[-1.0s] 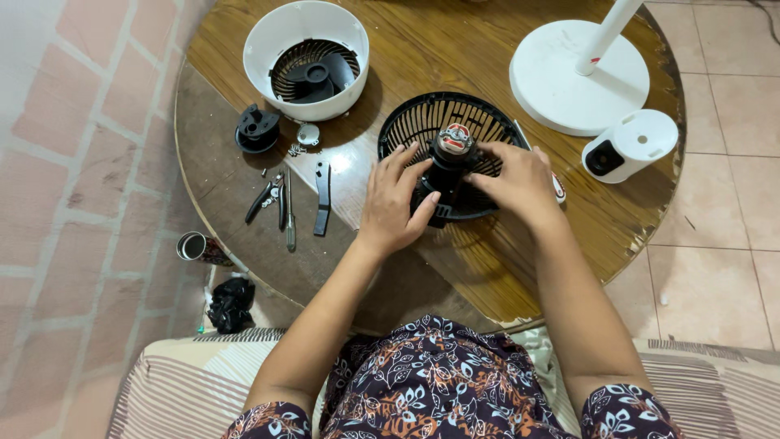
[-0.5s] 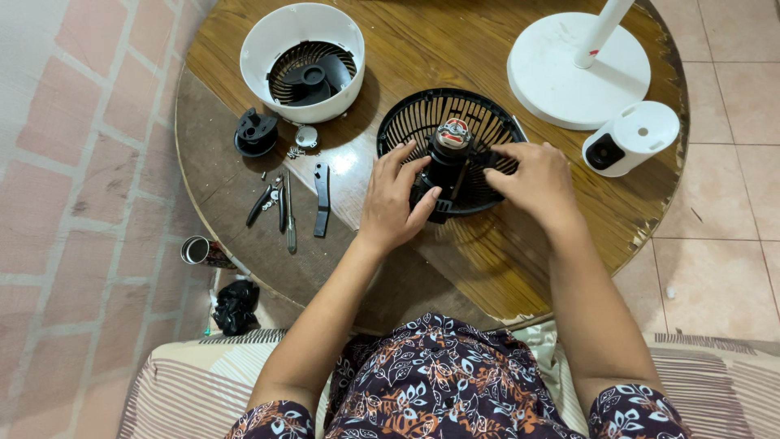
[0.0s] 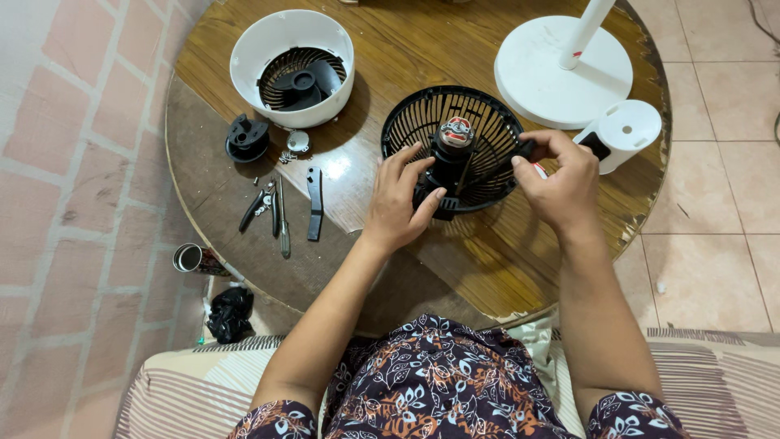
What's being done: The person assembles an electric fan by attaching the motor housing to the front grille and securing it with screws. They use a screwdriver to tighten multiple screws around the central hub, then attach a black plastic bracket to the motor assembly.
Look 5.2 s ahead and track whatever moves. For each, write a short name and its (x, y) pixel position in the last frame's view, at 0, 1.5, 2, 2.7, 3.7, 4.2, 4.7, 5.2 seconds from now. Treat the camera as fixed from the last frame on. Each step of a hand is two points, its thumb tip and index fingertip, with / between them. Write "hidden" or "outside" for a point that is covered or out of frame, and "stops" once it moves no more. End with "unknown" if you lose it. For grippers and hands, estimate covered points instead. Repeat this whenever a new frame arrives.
black fan grille with motor: (451, 151) (456, 145) (456, 145) (456, 145) (449, 150) (445, 161) (422, 171) (425, 171)
black plastic bracket: (507, 163) (287, 196) (292, 193) (290, 195) (299, 201) stops
red and white screwdriver: (540, 171) (540, 171) (540, 171) (540, 171) (540, 171) (540, 171) (528, 161) (526, 152)
left hand: (441, 191)/(429, 159) (294, 228)/(278, 217) (301, 222)/(284, 211) (303, 223)/(283, 212) (422, 172)/(406, 141) (465, 171)/(430, 117) (442, 177)/(414, 149) (450, 191)/(416, 148)
right hand: (519, 160)/(525, 140) (324, 183)/(326, 169) (318, 196)/(318, 176) (321, 196)/(320, 180) (497, 154)/(519, 117) (496, 194)/(503, 161) (527, 166)/(539, 151) (528, 168)/(541, 157)

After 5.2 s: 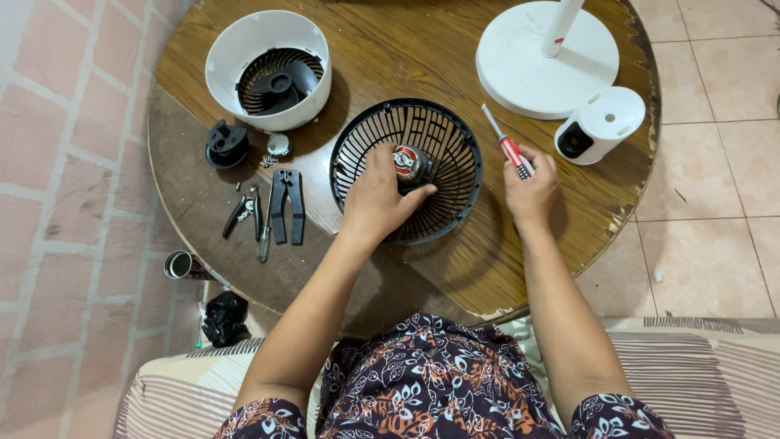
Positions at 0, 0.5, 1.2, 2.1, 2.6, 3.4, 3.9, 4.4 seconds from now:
black fan grille with motor: (406, 171) (400, 182) (411, 183) (414, 184) (411, 191) stops
red and white screwdriver: (509, 148) (492, 147) (467, 166) (461, 162) (453, 174) stops
left hand: (428, 190)/(391, 148) (409, 204)/(392, 158) (418, 206)/(411, 158) (422, 207)/(413, 159) (412, 213)/(414, 168) (432, 182)/(424, 170) (424, 185)/(418, 175) (432, 183)/(425, 178)
right hand: (509, 163)/(521, 152) (503, 147)/(525, 132) (454, 146)/(476, 136) (438, 145)/(468, 138) (424, 181)/(440, 150) (427, 171)/(447, 147) (432, 175)/(442, 138) (429, 182)/(437, 159)

